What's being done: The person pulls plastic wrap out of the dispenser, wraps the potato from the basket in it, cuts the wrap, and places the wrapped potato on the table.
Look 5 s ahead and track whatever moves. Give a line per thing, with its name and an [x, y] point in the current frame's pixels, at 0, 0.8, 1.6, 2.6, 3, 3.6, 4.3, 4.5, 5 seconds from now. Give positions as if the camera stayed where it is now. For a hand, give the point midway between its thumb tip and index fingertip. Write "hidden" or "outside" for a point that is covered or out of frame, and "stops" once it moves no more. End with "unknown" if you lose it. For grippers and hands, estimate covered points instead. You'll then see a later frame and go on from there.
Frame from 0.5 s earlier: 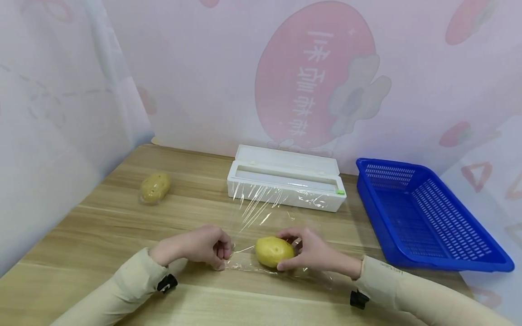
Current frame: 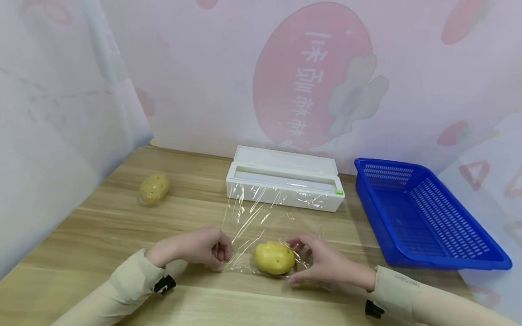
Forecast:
yellow potato: [275, 258] [275, 258] [275, 258] [277, 261] [278, 261] [279, 258] [275, 245] [274, 244] [276, 236]
clear plastic wrap sheet: [276, 234] [276, 235] [274, 234] [279, 234] [279, 233] [279, 230] [278, 224] [277, 222] [278, 218]
left hand: [214, 263] [213, 277] [207, 266] [264, 263] [267, 266] [269, 258] [263, 243] [261, 241] [259, 249]
right hand: [278, 261] [303, 281] [310, 280] [308, 264] [307, 264] [308, 258] [272, 241] [267, 240] [270, 229]

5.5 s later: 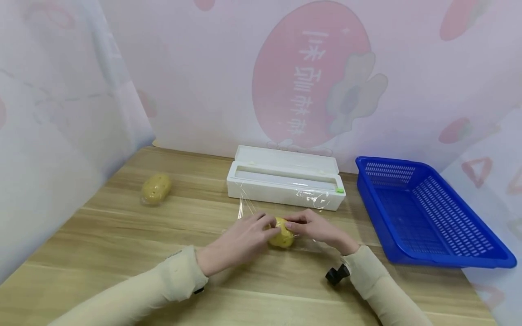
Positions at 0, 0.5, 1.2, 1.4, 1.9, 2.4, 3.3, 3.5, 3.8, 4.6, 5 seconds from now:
yellow potato: [278, 233] [279, 232] [273, 225] [273, 225] [275, 225] [276, 218] [278, 210] [278, 208] [279, 204] [282, 201] [281, 200]
clear plastic wrap sheet: [279, 215] [280, 214] [276, 212] [276, 212] [278, 211] [279, 208] [279, 202] [280, 201] [280, 199] stops
left hand: [262, 234] [262, 225] [258, 221] [258, 221] [259, 221] [260, 220] [264, 208] [263, 207] [265, 204] stops
right hand: [272, 221] [275, 218] [267, 220] [267, 220] [270, 222] [269, 220] [272, 213] [272, 210] [271, 205] stops

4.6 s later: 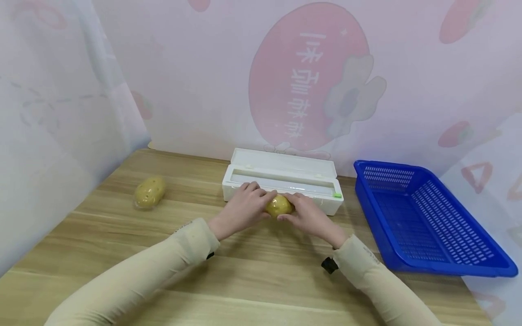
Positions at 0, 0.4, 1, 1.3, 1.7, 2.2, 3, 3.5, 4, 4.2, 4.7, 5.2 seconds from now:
yellow potato: [278, 205] [277, 204] [271, 202] [272, 199] [274, 199] [275, 201] [276, 203] [276, 202] [275, 213] [275, 212] [276, 215] [277, 216]
clear plastic wrap sheet: [278, 200] [278, 200] [273, 198] [273, 196] [275, 196] [276, 197] [277, 199] [277, 199] [276, 205] [277, 205] [278, 207] [254, 201]
left hand: [264, 206] [262, 204] [260, 203] [260, 197] [261, 198] [263, 199] [264, 202] [262, 202] [260, 212] [260, 211] [263, 212] [287, 205]
right hand: [268, 206] [269, 206] [268, 201] [268, 200] [268, 199] [269, 201] [269, 204] [270, 205] [272, 210] [273, 211] [312, 186] [320, 194]

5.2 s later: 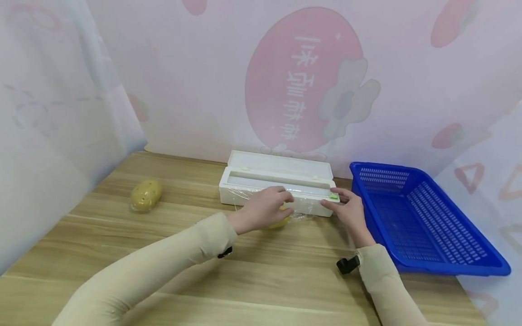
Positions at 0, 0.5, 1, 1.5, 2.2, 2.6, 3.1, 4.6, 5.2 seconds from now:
green slide cutter: [334, 197] [334, 197] [337, 197] [336, 197] [332, 197] [333, 196] [323, 194] [244, 185] [226, 181]
left hand: [283, 206] [322, 193] [324, 196] [324, 196] [316, 198] [322, 198] [315, 198] [236, 187] [218, 183]

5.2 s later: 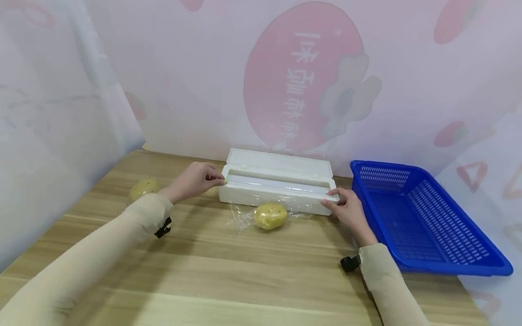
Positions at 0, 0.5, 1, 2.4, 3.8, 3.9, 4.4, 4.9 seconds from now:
left hand: [216, 183] [221, 184] [225, 184] [223, 186] [222, 186] [221, 187] [224, 195] [223, 208]
right hand: [314, 198] [315, 198] [316, 198] [317, 197] [312, 205] [311, 208] [312, 206] [316, 212]

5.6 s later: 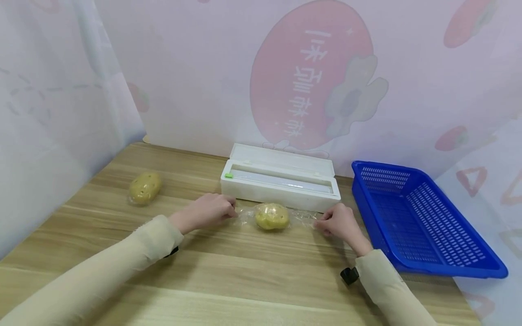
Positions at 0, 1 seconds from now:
left hand: [224, 219] [249, 195]
right hand: [307, 225] [298, 210]

